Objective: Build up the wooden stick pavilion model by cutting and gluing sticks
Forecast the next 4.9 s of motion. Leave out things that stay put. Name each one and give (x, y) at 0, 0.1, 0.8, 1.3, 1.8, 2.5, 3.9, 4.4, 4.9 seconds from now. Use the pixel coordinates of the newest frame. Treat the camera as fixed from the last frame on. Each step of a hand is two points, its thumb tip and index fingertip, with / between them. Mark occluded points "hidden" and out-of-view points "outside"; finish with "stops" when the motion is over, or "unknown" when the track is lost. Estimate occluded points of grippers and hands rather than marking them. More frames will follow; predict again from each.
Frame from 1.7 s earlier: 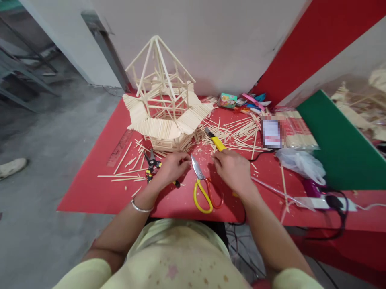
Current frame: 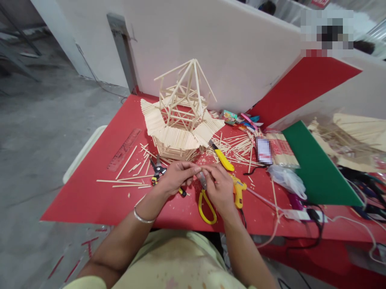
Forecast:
yellow hot glue gun: (238, 189) (238, 189) (238, 189) (238, 189) (235, 180) (240, 185) (242, 163) (238, 162) (239, 163)
tiny wooden stick piece: (201, 168) (202, 168) (201, 167) (203, 172) (204, 170) (200, 166) (201, 156) (199, 157) (198, 159)
left hand: (202, 168)/(200, 174) (202, 168)/(200, 174) (201, 169)/(201, 171) (204, 175)/(203, 179) (203, 171)/(204, 172) (199, 169)/(200, 170) (200, 159)/(201, 162) stops
right hand: (207, 172)/(200, 169) (207, 171)/(200, 169) (207, 171)/(202, 167) (209, 176)/(201, 175) (237, 184)/(238, 181) (238, 195)/(239, 195) (232, 170)/(238, 173) stops

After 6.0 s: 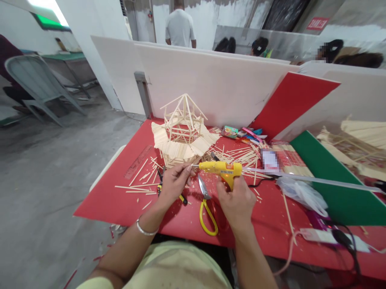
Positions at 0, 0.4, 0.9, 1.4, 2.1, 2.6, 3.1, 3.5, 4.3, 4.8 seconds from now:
tiny wooden stick piece: (192, 166) (192, 165) (192, 161) (195, 158) (194, 155) stops
left hand: (192, 167)/(194, 173) (192, 168)/(194, 171) (190, 165)/(193, 164) (193, 163)/(195, 163) (187, 160)/(191, 159) stops
right hand: (222, 179)/(228, 181) (223, 179)/(228, 182) (222, 175)/(230, 177) (223, 172)/(229, 172) (223, 171)/(228, 168) (222, 170)/(228, 167) (220, 171)/(226, 169) (220, 171)/(225, 169) (221, 172)/(226, 170) (222, 171)/(226, 174)

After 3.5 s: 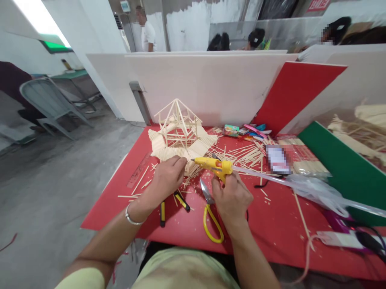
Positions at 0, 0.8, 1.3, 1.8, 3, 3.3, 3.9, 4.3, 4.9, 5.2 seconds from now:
yellow hot glue gun: (219, 167) (220, 168) (220, 168) (221, 167) (220, 167) (221, 167) (228, 173) (273, 215) (251, 204) (244, 195)
tiny wooden stick piece: (187, 160) (189, 160) (190, 159) (190, 159) (191, 160) (189, 159) (192, 177) (201, 190) (196, 184) (193, 182)
left hand: (181, 167)/(187, 164) (183, 167)/(188, 164) (184, 167)/(188, 165) (185, 167)/(191, 162) (188, 164)/(193, 161) (186, 162)/(191, 160) (191, 181)/(190, 184) (200, 188)/(194, 197) (197, 185)/(195, 196) (192, 182)/(193, 189)
right hand: (218, 175)/(223, 172) (220, 176)/(224, 174) (220, 176)/(225, 178) (219, 176)/(227, 174) (219, 177)/(226, 173) (220, 177)/(226, 173) (221, 185)/(234, 186) (265, 223)/(275, 227) (248, 212)/(253, 222) (240, 201)/(244, 209)

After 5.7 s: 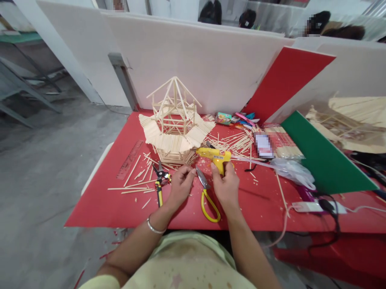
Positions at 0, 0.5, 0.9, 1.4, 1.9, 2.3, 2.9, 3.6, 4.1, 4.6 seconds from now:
yellow hot glue gun: (217, 157) (226, 173) (253, 187) (244, 182) (249, 187) stops
tiny wooden stick piece: (195, 170) (193, 170) (193, 175) (200, 174) (195, 175) hidden hidden (196, 173) (206, 189) (200, 183)
left hand: (195, 170)/(194, 178) (193, 171)/(190, 182) (195, 174)/(191, 182) (200, 175)/(197, 182) (193, 171)/(193, 185) (191, 171)/(190, 162) (189, 171)/(190, 173) (198, 177)/(198, 187) (203, 184)/(197, 192) (196, 184)/(197, 187)
right hand: (214, 165)/(217, 165) (222, 187)/(225, 185) (250, 194)/(253, 196) (239, 187)/(239, 184) (199, 180)/(194, 179) (207, 166)/(206, 162) (196, 160)/(192, 154) (198, 180)/(194, 174) (215, 187)/(210, 184) (206, 190)/(200, 186)

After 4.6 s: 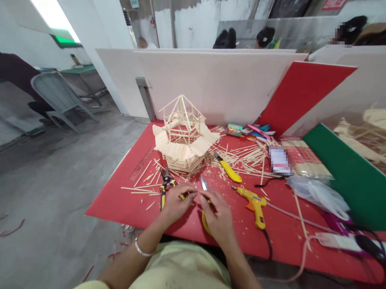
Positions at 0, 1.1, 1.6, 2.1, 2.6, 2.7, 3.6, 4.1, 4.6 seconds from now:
yellow hot glue gun: (255, 201) (255, 201) (255, 201) (258, 201) (258, 199) (270, 190) (244, 131) (245, 133) (250, 137)
tiny wooden stick piece: (198, 191) (199, 190) (209, 192) (225, 200) (214, 199) (216, 198) (213, 188) (217, 191) (216, 187)
left hand: (195, 192)/(197, 195) (196, 191)/(196, 193) (209, 193)/(210, 193) (226, 201)/(222, 202) (216, 200)/(212, 198) (217, 199)/(213, 198) (214, 190)/(211, 190) (218, 193)/(214, 192) (218, 188)/(213, 187)
right hand: (203, 198)/(198, 194) (204, 193)/(198, 194) (219, 201)/(213, 197) (260, 223)/(266, 217) (271, 217)/(266, 208) (285, 214)/(281, 199) (251, 147)/(254, 137) (253, 150)/(257, 140) (260, 156)/(264, 145)

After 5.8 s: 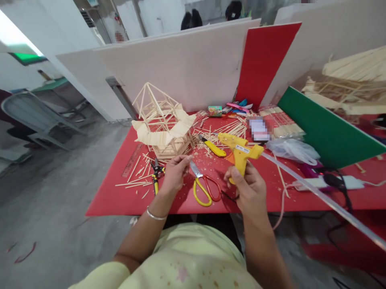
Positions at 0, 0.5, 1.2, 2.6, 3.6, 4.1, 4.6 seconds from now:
yellow hot glue gun: (240, 150) (248, 156) (261, 149) (249, 159) (226, 166) (231, 168) (222, 171)
long thin wooden stick: hidden hidden hidden (200, 148) (211, 154) (201, 150) (215, 160)
left hand: (191, 158)/(190, 162) (210, 151)/(209, 152) (227, 141)/(227, 143) (193, 159)/(193, 164) (204, 168)/(203, 173) (194, 164)/(194, 169) (202, 171)/(204, 176)
right hand: (234, 171)/(235, 168) (242, 169)/(241, 173) (254, 160)/(250, 163) (246, 172)/(244, 173) (225, 176)/(222, 181) (238, 179)/(235, 167) (235, 174)/(229, 165)

